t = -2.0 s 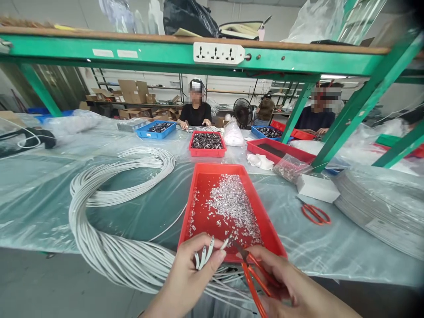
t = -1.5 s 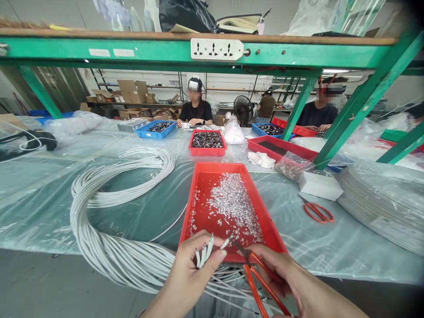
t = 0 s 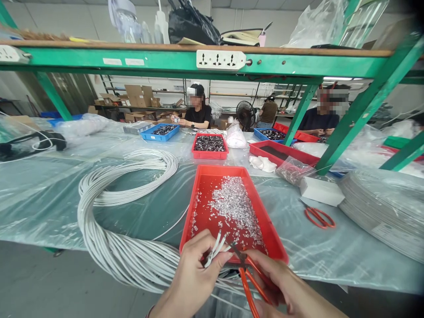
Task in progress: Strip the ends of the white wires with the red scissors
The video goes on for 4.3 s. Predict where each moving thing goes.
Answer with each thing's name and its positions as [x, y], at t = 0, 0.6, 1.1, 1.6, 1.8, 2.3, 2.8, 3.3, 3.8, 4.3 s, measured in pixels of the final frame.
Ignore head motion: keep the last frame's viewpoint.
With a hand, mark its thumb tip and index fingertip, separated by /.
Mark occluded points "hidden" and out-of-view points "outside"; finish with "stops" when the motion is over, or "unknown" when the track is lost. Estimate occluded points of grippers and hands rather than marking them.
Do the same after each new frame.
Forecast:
red scissors: [248, 276] [253, 264] [256, 255] [253, 242] [251, 245] [244, 224] [254, 256] [259, 263] [261, 249] [255, 229]
left hand: [227, 247]/[222, 263] [225, 249]/[223, 257] [226, 245]/[221, 254] [229, 247]/[223, 252] [228, 248]/[223, 258] [219, 235]/[233, 262] [233, 234]/[230, 239] [235, 238]/[228, 242] [239, 244]/[233, 257] [239, 239]/[228, 248]

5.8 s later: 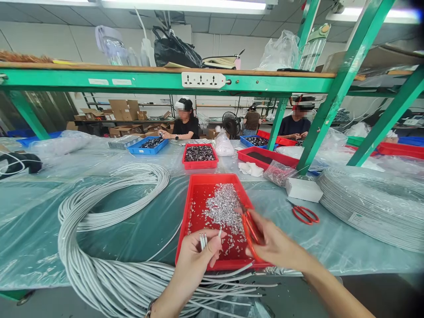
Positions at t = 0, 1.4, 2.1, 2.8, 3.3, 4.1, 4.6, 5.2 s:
red scissors: [249, 228] [249, 247] [246, 227] [244, 211] [253, 229] [245, 275] [246, 257] [247, 238]
thick bundle of white wires: [79, 252] [93, 250] [92, 248] [84, 251] [83, 253] [85, 257] [87, 255] [81, 259]
left hand: [222, 233]/[224, 238] [232, 245]/[230, 259] [232, 241]/[224, 250] [229, 245]/[230, 248] [215, 240]/[220, 247] [223, 252]/[220, 264] [225, 255]/[221, 270] [229, 253]/[220, 263]
right hand: [246, 245]/[239, 223] [230, 254]/[238, 256] [227, 229]/[236, 246] [236, 213]/[250, 221] [248, 238]/[241, 219] [254, 290]/[235, 261] [225, 264]/[235, 266] [224, 240]/[232, 254]

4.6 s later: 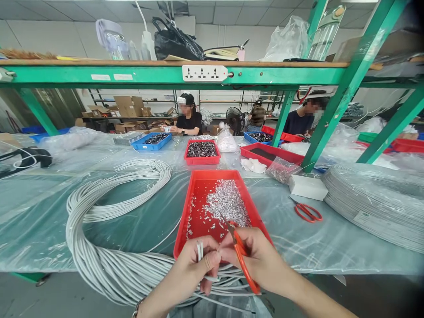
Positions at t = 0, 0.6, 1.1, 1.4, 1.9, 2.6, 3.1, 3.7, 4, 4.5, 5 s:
red scissors: [240, 253] [243, 234] [243, 216] [247, 243] [245, 244] [242, 236] [244, 219] [246, 263] [243, 268] [243, 265] [238, 240]
thick bundle of white wires: [85, 245] [80, 248] [81, 245] [81, 245] [80, 245] [80, 243] [76, 245] [80, 247] stops
left hand: [220, 250]/[216, 264] [224, 248]/[215, 257] [225, 251]/[225, 268] [225, 248]/[221, 255] [227, 246]/[217, 254] [221, 248]/[220, 265] [212, 240]/[214, 250] [218, 242]/[213, 251] [219, 245]/[214, 253] [210, 245]/[205, 265] [219, 250]/[218, 261]
right hand: [219, 258]/[229, 261] [219, 235]/[227, 249] [227, 219]/[236, 223] [222, 250]/[225, 253] [218, 248]/[226, 254] [216, 245]/[225, 253] [237, 220]/[249, 226] [257, 295]/[238, 243] [248, 285]/[232, 248] [250, 270]/[231, 249] [214, 251]/[222, 262]

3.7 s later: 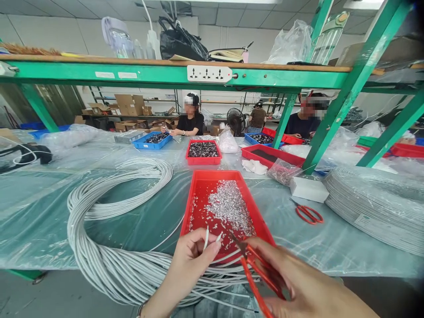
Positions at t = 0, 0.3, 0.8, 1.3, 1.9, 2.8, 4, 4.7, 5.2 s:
red scissors: [250, 262] [248, 267] [248, 264] [243, 239] [246, 232] [245, 243] [248, 265] [249, 267] [257, 252]
thick bundle of white wires: [87, 244] [87, 244] [86, 246] [88, 244] [89, 240] [88, 239] [88, 248] [87, 248] [84, 255]
left hand: [223, 241]/[218, 250] [224, 244]/[218, 252] [215, 244]/[209, 264] [225, 249]/[223, 260] [230, 245]/[221, 253] [220, 245]/[222, 261] [222, 244]/[225, 248] [227, 248]/[221, 254] [208, 259]/[206, 272]
right hand: [262, 294]/[242, 242] [253, 284]/[236, 248] [255, 270]/[236, 249] [220, 250]/[228, 261] [225, 234]/[239, 254] [221, 251]/[221, 260] [264, 298]/[240, 254] [259, 277]/[239, 247] [239, 268]/[229, 244]

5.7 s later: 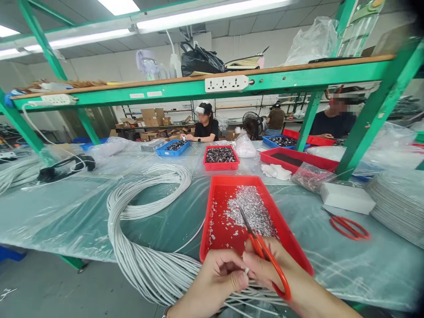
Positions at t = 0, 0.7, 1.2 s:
red scissors: [262, 247] [264, 240] [264, 233]
thick bundle of white wires: [125, 243] [131, 235] [132, 235]
left hand: [250, 277]/[249, 277] [248, 256]/[246, 265] [248, 252]/[243, 262]
right hand: [244, 257]/[255, 270] [243, 244]/[249, 260] [247, 233]/[269, 269]

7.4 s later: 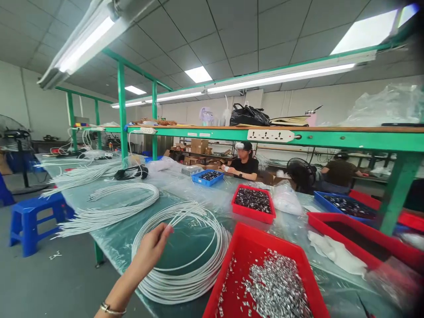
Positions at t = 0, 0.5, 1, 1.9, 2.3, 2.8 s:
thin coil of white wires: [182, 252] [178, 261] [180, 261] [184, 254] [183, 255] [187, 256]
left hand: [175, 228]/[176, 237] outside outside outside outside outside

